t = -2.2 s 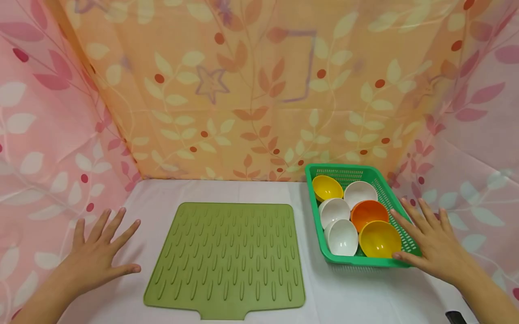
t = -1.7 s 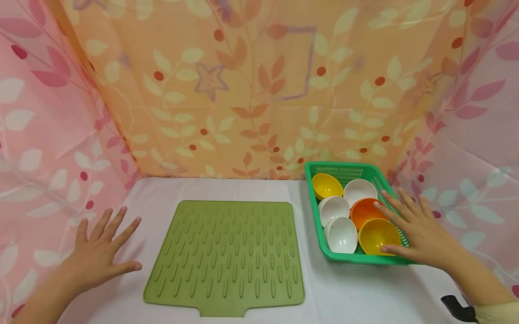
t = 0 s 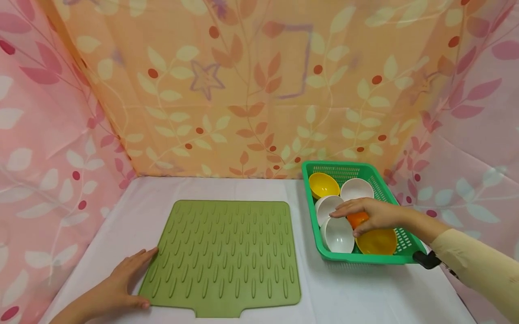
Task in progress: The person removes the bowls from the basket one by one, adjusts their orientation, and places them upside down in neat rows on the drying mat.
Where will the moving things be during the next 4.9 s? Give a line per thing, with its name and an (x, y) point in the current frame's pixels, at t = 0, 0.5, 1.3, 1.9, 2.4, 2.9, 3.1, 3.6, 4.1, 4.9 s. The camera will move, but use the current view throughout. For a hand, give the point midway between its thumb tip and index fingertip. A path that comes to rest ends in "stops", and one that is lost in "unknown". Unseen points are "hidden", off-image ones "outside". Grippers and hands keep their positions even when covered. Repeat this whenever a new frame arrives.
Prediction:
white bowl: (338, 235) (338, 235) (337, 231) (345, 213) (342, 208) (326, 217) (316, 221) (286, 237) (276, 247) (256, 245)
left hand: (150, 280) (147, 281) (150, 280) (149, 279) (151, 275) (171, 244) (187, 236) (228, 244) (244, 254) (242, 250)
right hand: (343, 227) (340, 232) (336, 232) (344, 214) (342, 210) (326, 220) (314, 224) (284, 239) (273, 250) (265, 245)

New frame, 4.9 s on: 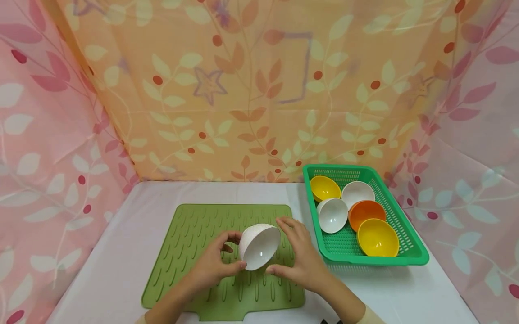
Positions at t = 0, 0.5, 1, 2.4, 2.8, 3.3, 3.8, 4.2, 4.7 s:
white bowl: (259, 247) (261, 250) (260, 245) (192, 219) stops
left hand: (245, 252) (245, 260) (241, 248) (178, 221) (177, 224) (183, 215) stops
right hand: (268, 246) (269, 246) (269, 245) (197, 219) (195, 222) (194, 222) (195, 221) (211, 187) (310, 188)

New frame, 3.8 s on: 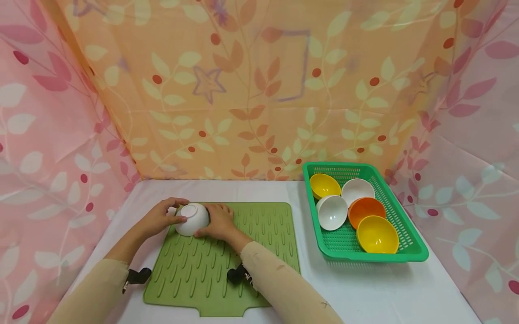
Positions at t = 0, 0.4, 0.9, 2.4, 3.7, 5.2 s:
white bowl: (332, 212) (332, 212) (332, 212) (332, 214) (334, 206) (260, 214)
left hand: (185, 212) (185, 213) (185, 213) (185, 213) (185, 214) (217, 214)
right hand: (195, 219) (210, 185) (308, 185) (333, 211) (335, 207) (261, 216)

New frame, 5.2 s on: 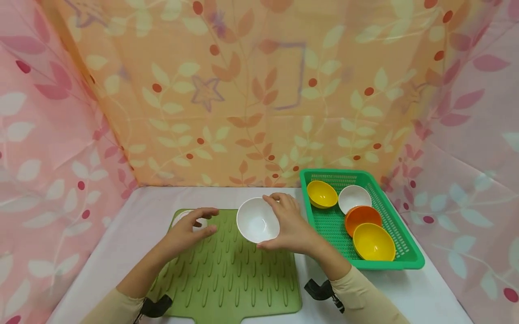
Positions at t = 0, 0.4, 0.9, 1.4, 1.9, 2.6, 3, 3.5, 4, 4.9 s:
white bowl: (258, 221) (247, 227) (244, 235) (244, 239) (248, 245) (245, 240) (237, 236) (230, 218) (230, 223) (230, 225)
left hand: (215, 220) (228, 232) (229, 240) (229, 244) (235, 255) (229, 245) (224, 240) (219, 220) (219, 225) (229, 217)
right hand: (259, 222) (247, 230) (244, 239) (252, 239) (254, 242) (253, 241) (244, 238) (236, 221) (235, 225) (235, 226)

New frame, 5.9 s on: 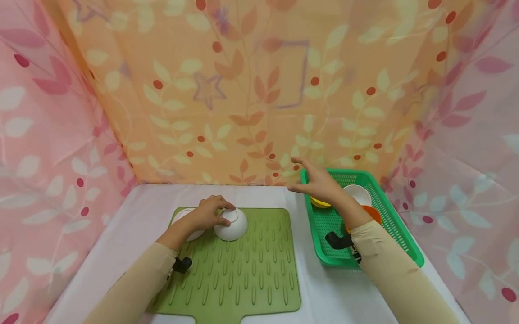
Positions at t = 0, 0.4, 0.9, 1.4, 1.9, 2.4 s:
yellow bowl: (319, 201) (319, 201) (319, 201) (322, 192) (322, 189) (323, 176)
right hand: (289, 174) (325, 181) (326, 190) (325, 194) (325, 190) (328, 177)

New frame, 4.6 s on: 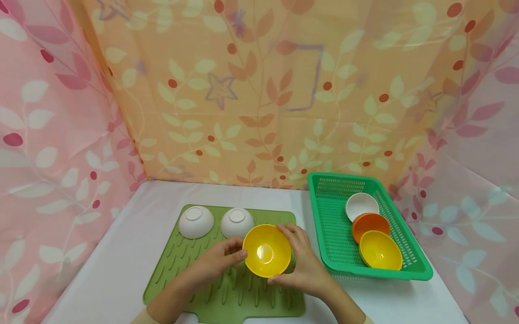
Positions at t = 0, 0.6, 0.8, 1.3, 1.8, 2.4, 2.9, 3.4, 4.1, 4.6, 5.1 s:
yellow bowl: (267, 250) (265, 247) (258, 242) (262, 248) (265, 245) (263, 246) (262, 246) (265, 235) (273, 223) (276, 225) (276, 228)
left hand: (249, 250) (249, 249) (247, 246) (252, 257) (250, 248) (250, 248) (250, 248) (252, 237) (263, 220) (265, 222) (266, 225)
right hand: (269, 254) (269, 252) (273, 244) (272, 246) (273, 245) (270, 248) (269, 249) (271, 239) (277, 227) (280, 230) (280, 232)

